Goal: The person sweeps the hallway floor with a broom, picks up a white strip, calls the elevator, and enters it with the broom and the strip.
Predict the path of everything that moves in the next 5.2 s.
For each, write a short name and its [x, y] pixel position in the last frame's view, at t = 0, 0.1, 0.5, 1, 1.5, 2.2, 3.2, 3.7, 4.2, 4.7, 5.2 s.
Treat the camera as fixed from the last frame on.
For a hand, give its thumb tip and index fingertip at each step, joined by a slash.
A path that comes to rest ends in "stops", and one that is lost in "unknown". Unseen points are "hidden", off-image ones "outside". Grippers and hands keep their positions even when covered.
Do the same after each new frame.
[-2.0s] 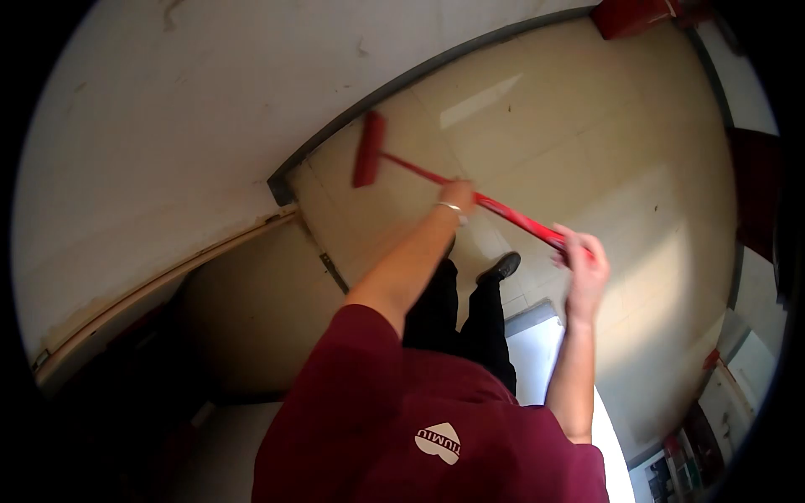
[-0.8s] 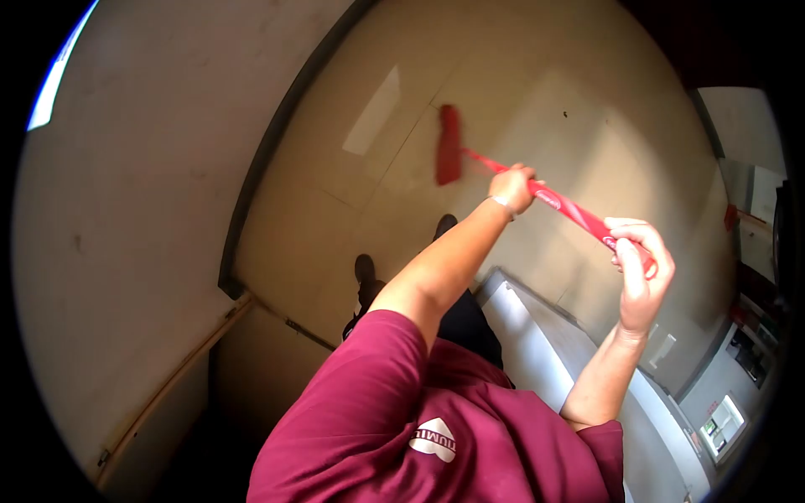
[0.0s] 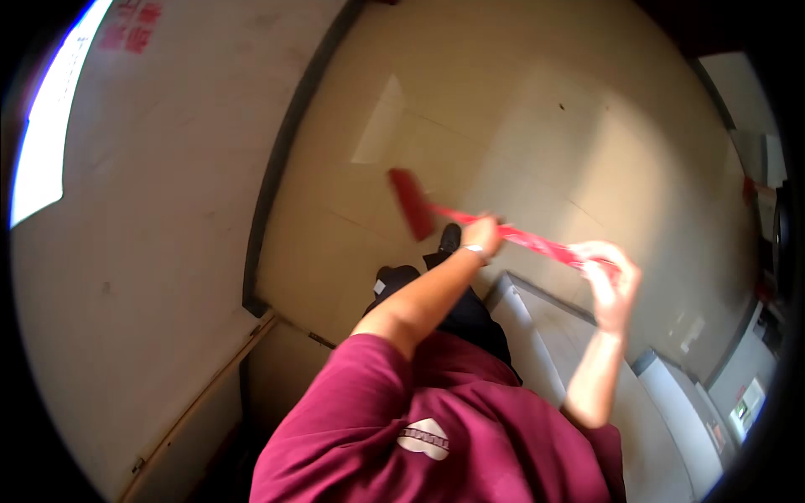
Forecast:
red broom: [468, 220] [495, 191] [332, 151] [365, 73] [393, 61] [633, 86] [647, 56] outside outside outside [632, 83]
left hand: [505, 228]/[495, 230] [538, 206]/[527, 205] [399, 166]/[394, 163] [427, 106]/[421, 105] [443, 107]/[438, 103] [635, 130]/[629, 126] [650, 102]/[642, 100] [542, 26]/[538, 24] [618, 37]/[616, 38] [608, 46]/[602, 41] [614, 117]/[607, 114]
right hand: [584, 263]/[580, 257] [621, 262]/[617, 254] [514, 155]/[501, 151] [415, 56]/[410, 54] [555, 80]/[545, 77] [705, 124]/[705, 119] [713, 85]/[712, 84] [643, 16]/[636, 12] [680, 10]/[678, 10] [694, 46]/[690, 42] [701, 130]/[698, 126]

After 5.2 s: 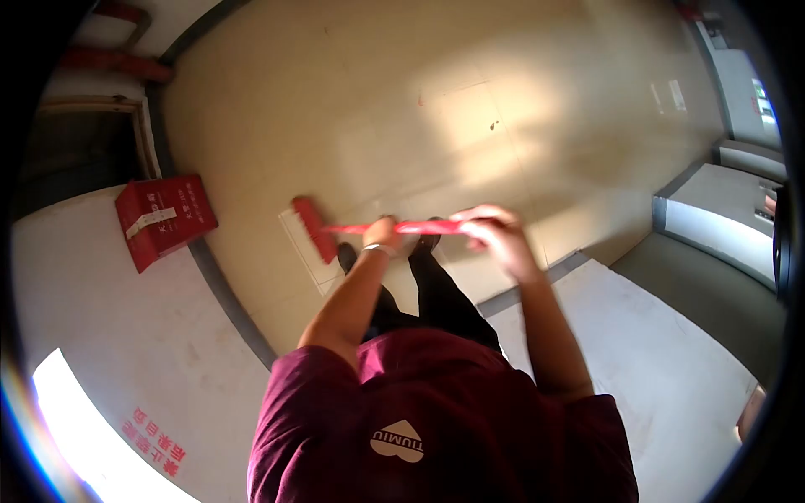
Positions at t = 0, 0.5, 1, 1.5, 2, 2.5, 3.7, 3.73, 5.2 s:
red broom: [367, 229] [524, 121] [328, 140] [429, 27] [296, 50] [365, 91] [496, 116] [504, 120] [405, 82]
left hand: [401, 228]/[394, 226] [540, 146]/[526, 143] [363, 165]/[356, 161] [482, 69]/[478, 71] [337, 78]/[335, 75] [264, 213]/[260, 210] [269, 236]/[268, 235] [273, 235]/[272, 235] [284, 243]/[284, 244]
right hand: [467, 224]/[459, 221] [642, 222]/[641, 220] [448, 148]/[437, 146] outside/[569, 4] [385, 71]/[391, 72] [477, 144]/[478, 145] [585, 212]/[586, 218] [594, 218]/[596, 226] [546, 135]/[559, 147]

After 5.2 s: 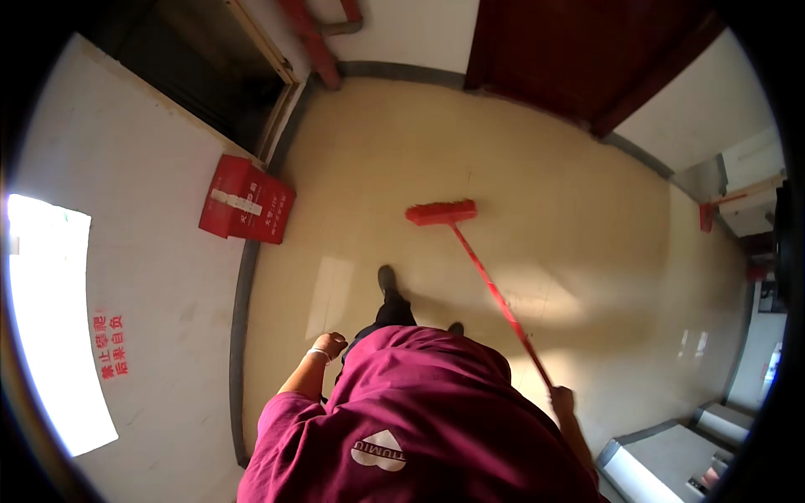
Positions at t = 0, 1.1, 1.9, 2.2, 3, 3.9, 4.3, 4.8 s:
red broom: [496, 293] [331, 100] [387, 60] [351, 50] [333, 51] [332, 55] [318, 54] [328, 51]
left hand: [345, 343]/[343, 340] [277, 231]/[278, 235] [275, 199]/[274, 210] [256, 106]/[255, 113] [248, 115]/[247, 122] [253, 114]/[252, 120] [255, 120]/[256, 123] [210, 144]/[210, 148]
right hand: [550, 388]/[552, 398] [382, 115]/[393, 120] [440, 37]/[446, 38] [378, 14]/[385, 10] [342, 14]/[349, 10] [339, 22]/[345, 17] [324, 19]/[329, 13] [335, 16]/[337, 11]

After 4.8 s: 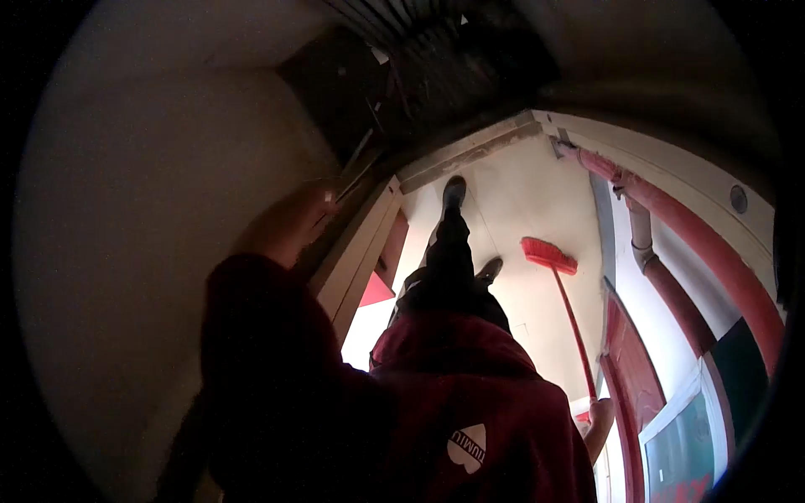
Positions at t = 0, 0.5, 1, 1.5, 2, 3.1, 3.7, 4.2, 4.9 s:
red broom: [575, 326] [578, 323] [580, 327] [580, 327] [581, 331] [576, 352] [578, 330] [531, 370] [578, 367]
long white strip: [337, 201] [324, 218] [321, 212] [314, 195] [303, 154] [329, 114] [421, 213] [506, 336] [526, 295]
left hand: [331, 196]/[327, 192] [281, 247]/[277, 247] [285, 243]/[279, 240] [269, 226]/[264, 218] [250, 159]/[244, 155] [241, 127]/[242, 103] [272, 236]/[260, 209] [450, 366]/[454, 349] [503, 295]/[499, 280]
right hand: [594, 396]/[592, 410] [600, 398]/[597, 410] [600, 397]/[597, 411] [600, 399]/[597, 411] [601, 402]/[599, 414] [574, 412]/[574, 418] [565, 379]/[565, 378] [503, 419]/[497, 426] [554, 397]/[558, 390]

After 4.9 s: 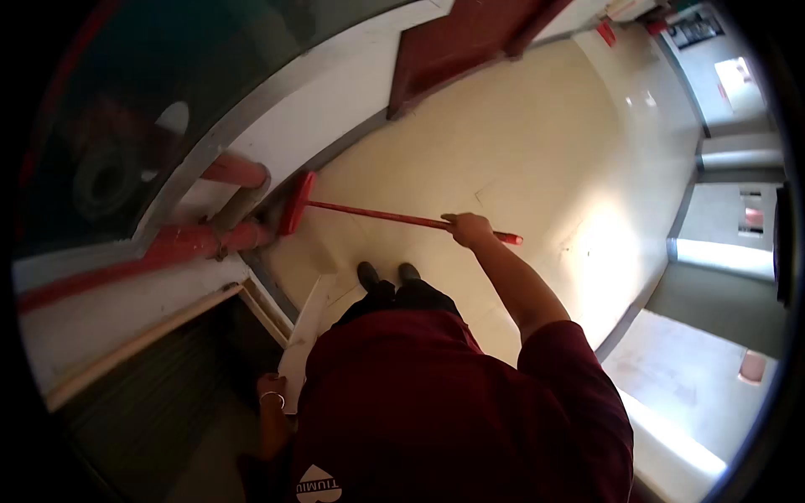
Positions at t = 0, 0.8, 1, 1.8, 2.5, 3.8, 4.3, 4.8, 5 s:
red broom: [392, 216] [564, 282] [543, 264] [626, 238] [644, 229] [645, 179] [647, 148] [661, 173] [677, 156]
long white strip: [303, 337] [314, 299] [327, 278] [441, 199] [510, 100] [598, 82] [611, 68] [629, 70] [636, 73]
left hand: [283, 378]/[278, 378] [278, 338]/[272, 337] [286, 314]/[277, 311] [414, 210]/[403, 207] [496, 96]/[484, 90] [594, 68]/[588, 64] [606, 51]/[602, 48] [626, 55]/[621, 52] [634, 59]/[629, 55]
right hand: [457, 230]/[453, 220] [590, 335]/[588, 338] [580, 313]/[576, 313] [651, 277]/[650, 278] [662, 267]/[664, 276] [647, 219]/[645, 224] [653, 176]/[651, 184] [665, 188]/[663, 192] [673, 165]/[670, 167]

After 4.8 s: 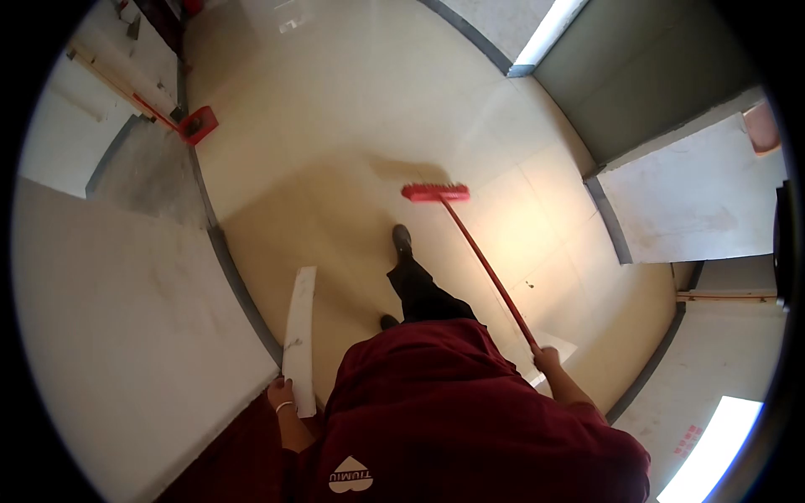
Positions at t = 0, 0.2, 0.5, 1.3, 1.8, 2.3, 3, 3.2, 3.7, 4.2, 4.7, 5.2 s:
red broom: [487, 265] [440, 161] [415, 85] [504, 290] [495, 134] [523, 267] [568, 150] [552, 197] [543, 232] [525, 76] [556, 137] [594, 118]
long white strip: [299, 340] [288, 299] [279, 275] [274, 224] [291, 211] [340, 202] [374, 161] [374, 154] [372, 123] [388, 96] [415, 78] [456, 55]
left hand: [288, 380]/[283, 380] [275, 343]/[267, 343] [263, 318]/[254, 318] [244, 252]/[239, 250] [255, 233]/[248, 230] [303, 218]/[295, 215] [335, 162]/[326, 158] [336, 157]/[328, 154] [340, 125]/[332, 124] [364, 101]/[355, 101] [397, 74]/[387, 74] [432, 45]/[425, 44]
right hand: [531, 344]/[536, 358] [472, 215]/[479, 236] [436, 117]/[439, 127] [544, 371]/[546, 383] [497, 184]/[493, 186] [544, 350]/[542, 358] [564, 184]/[561, 188] [551, 257]/[546, 264] [551, 314]/[545, 326] [542, 108]/[544, 117] [580, 180]/[583, 190] [585, 138]/[580, 141]

